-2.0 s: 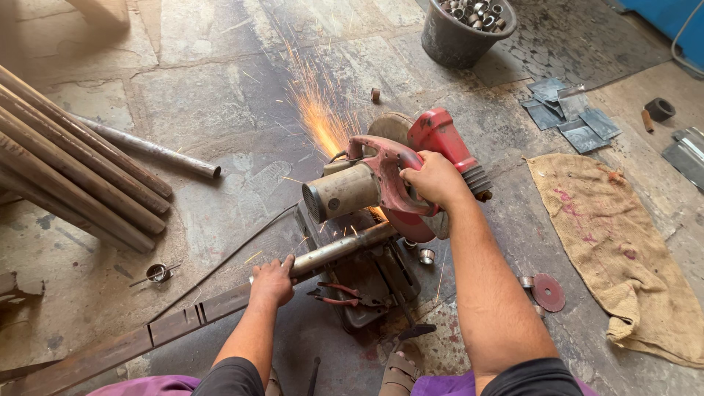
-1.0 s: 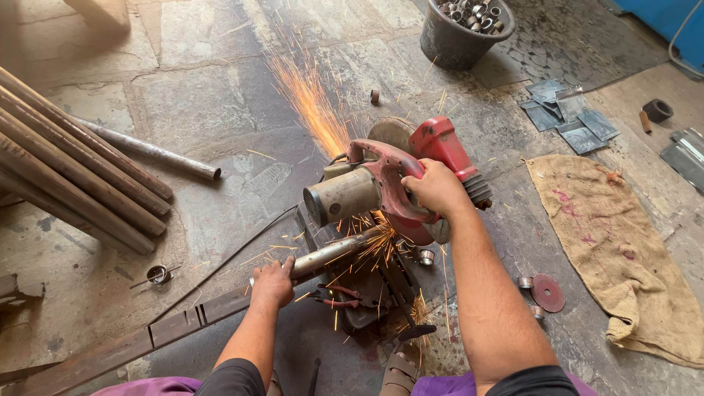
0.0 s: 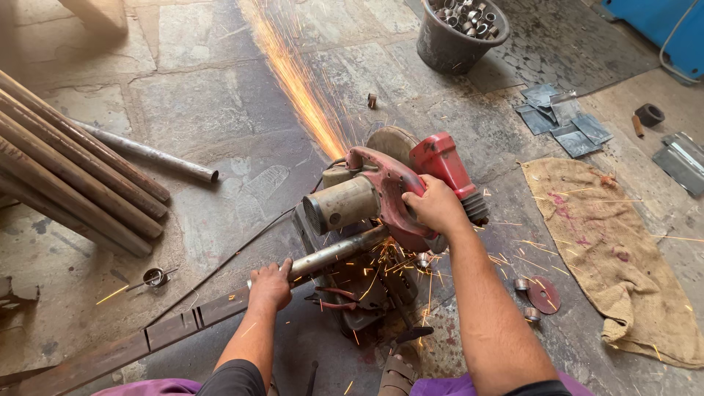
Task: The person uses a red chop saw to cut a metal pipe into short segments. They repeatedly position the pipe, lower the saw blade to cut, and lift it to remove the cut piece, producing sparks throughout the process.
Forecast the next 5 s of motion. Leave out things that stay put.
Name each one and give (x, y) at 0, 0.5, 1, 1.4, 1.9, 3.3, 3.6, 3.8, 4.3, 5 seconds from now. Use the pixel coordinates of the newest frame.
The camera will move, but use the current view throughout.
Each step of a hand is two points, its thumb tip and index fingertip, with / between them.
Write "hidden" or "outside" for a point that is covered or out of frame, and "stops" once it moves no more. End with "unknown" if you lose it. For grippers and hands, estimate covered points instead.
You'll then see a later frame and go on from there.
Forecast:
red chop saw: (391, 192) (391, 196) (391, 199) (393, 201) (394, 205) (395, 210) (393, 204) (390, 177) (382, 152) (380, 152)
right hand: (405, 197)/(409, 187) (406, 204)/(411, 192) (408, 211)/(413, 199) (408, 215)/(415, 199) (409, 220)/(417, 205) (414, 228)/(421, 213) (412, 219)/(416, 208) (400, 171)/(401, 171) (385, 129)/(393, 135) (385, 129)/(392, 133)

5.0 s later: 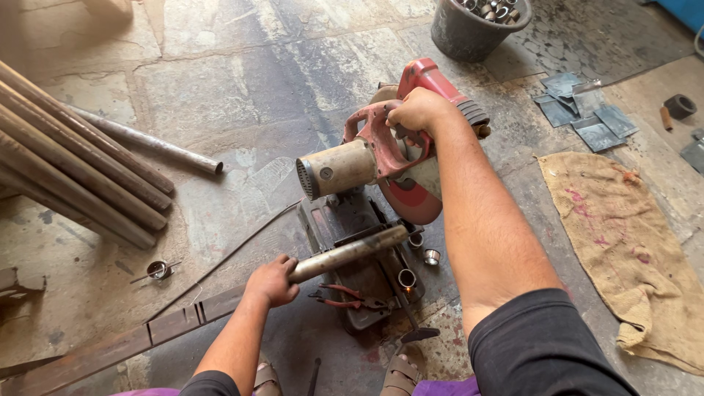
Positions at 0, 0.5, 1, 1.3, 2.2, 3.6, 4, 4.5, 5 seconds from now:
red chop saw: (386, 147) (385, 147) (384, 150) (390, 155) (387, 170) (389, 177) stops
left hand: (294, 286)/(296, 263) (306, 277)/(297, 255) (300, 274)/(286, 263) stops
right hand: (392, 123)/(400, 127) (393, 124)/(398, 128) (393, 128)/(399, 130) (401, 138)/(405, 142) (405, 163)/(406, 166) (406, 176)/(411, 173) (405, 177)/(411, 174) stops

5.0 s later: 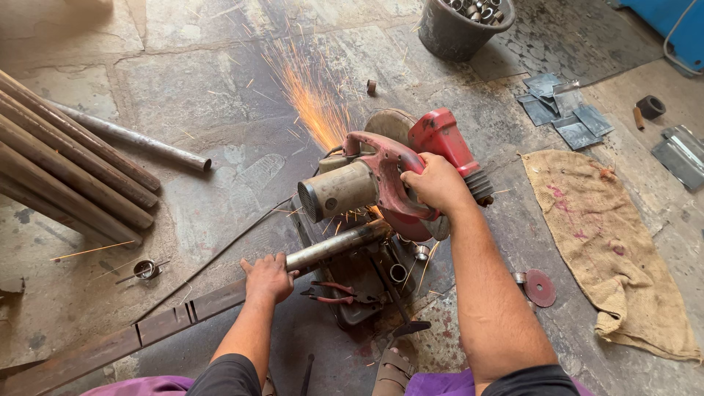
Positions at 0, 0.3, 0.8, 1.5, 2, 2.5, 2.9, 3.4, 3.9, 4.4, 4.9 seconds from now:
red chop saw: (387, 176) (388, 178) (388, 181) (390, 185) (390, 189) (390, 190) (391, 193) stops
right hand: (403, 177)/(408, 174) (402, 180)/(409, 178) (404, 186)/(410, 182) (406, 194)/(410, 187) (407, 198)/(412, 186) (408, 203)/(414, 189) (408, 207)/(415, 192) (409, 211)/(416, 197) (410, 214)/(417, 200) stops

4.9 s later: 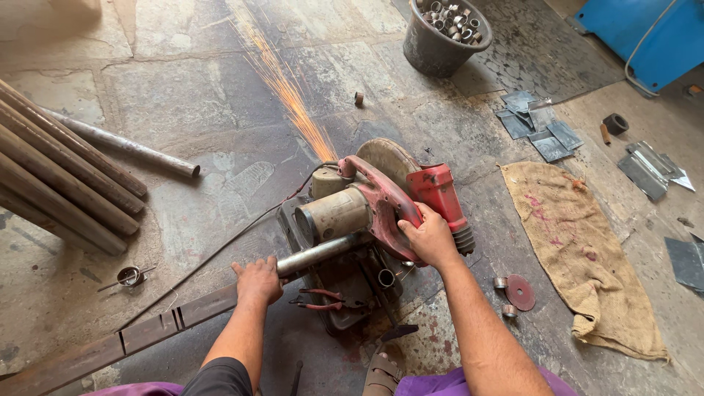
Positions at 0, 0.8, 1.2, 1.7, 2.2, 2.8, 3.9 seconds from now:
red chop saw: (381, 205) (373, 156) (369, 149) (371, 148) (371, 151) (369, 152) (368, 160)
shiny steel pipe: (311, 255) (313, 252) (324, 263) (328, 256) (372, 283) (316, 250) (315, 246)
left hand: (284, 279)/(270, 262) (277, 278)/(271, 262) (286, 282)/(291, 260) (290, 275)/(292, 250) (339, 306)/(342, 287) (280, 276)/(280, 251) (288, 268)/(271, 259)
right hand: (400, 223)/(406, 209) (382, 136)/(387, 140) (376, 126)/(382, 130) (377, 125)/(382, 129) (377, 127)/(381, 130) (376, 129)/(379, 135) (380, 146)/(382, 151)

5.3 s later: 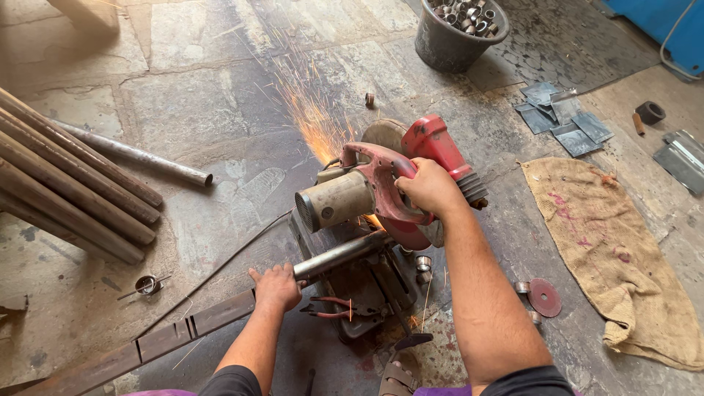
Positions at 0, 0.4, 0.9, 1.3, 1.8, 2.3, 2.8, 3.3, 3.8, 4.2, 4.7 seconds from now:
red chop saw: (384, 184) (384, 185) (386, 187) (386, 188) (385, 189) (388, 193) (389, 197) (390, 198) (391, 202) stops
right hand: (399, 184)/(401, 178) (399, 185)/(400, 178) (401, 186)/(403, 178) (400, 187)/(404, 177) (399, 191)/(405, 179) (402, 195)/(406, 181) (403, 201)/(408, 185) (404, 208)/(411, 191) (405, 215)/(411, 199) (407, 220)/(412, 203) (407, 224)/(412, 207)

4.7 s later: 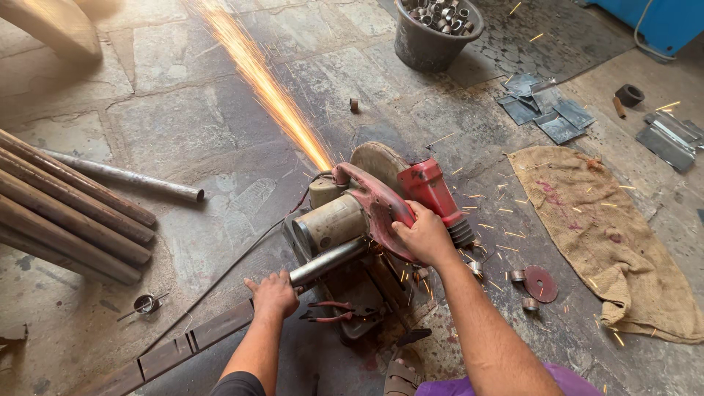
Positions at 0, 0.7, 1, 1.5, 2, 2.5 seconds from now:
red chop saw: (378, 208) (378, 209) (379, 210) (378, 203) (362, 163) (358, 161)
left hand: (298, 287)/(283, 277) (300, 287)/(283, 277) (301, 286)/(284, 275) (293, 292)/(286, 276) (302, 291)/(300, 267) (301, 288)/(295, 264)
right hand: (394, 224)/(398, 206) (395, 227)/(400, 209) (396, 228)/(402, 209) (392, 214)/(397, 201) (362, 128)/(371, 116) (365, 104)/(366, 102)

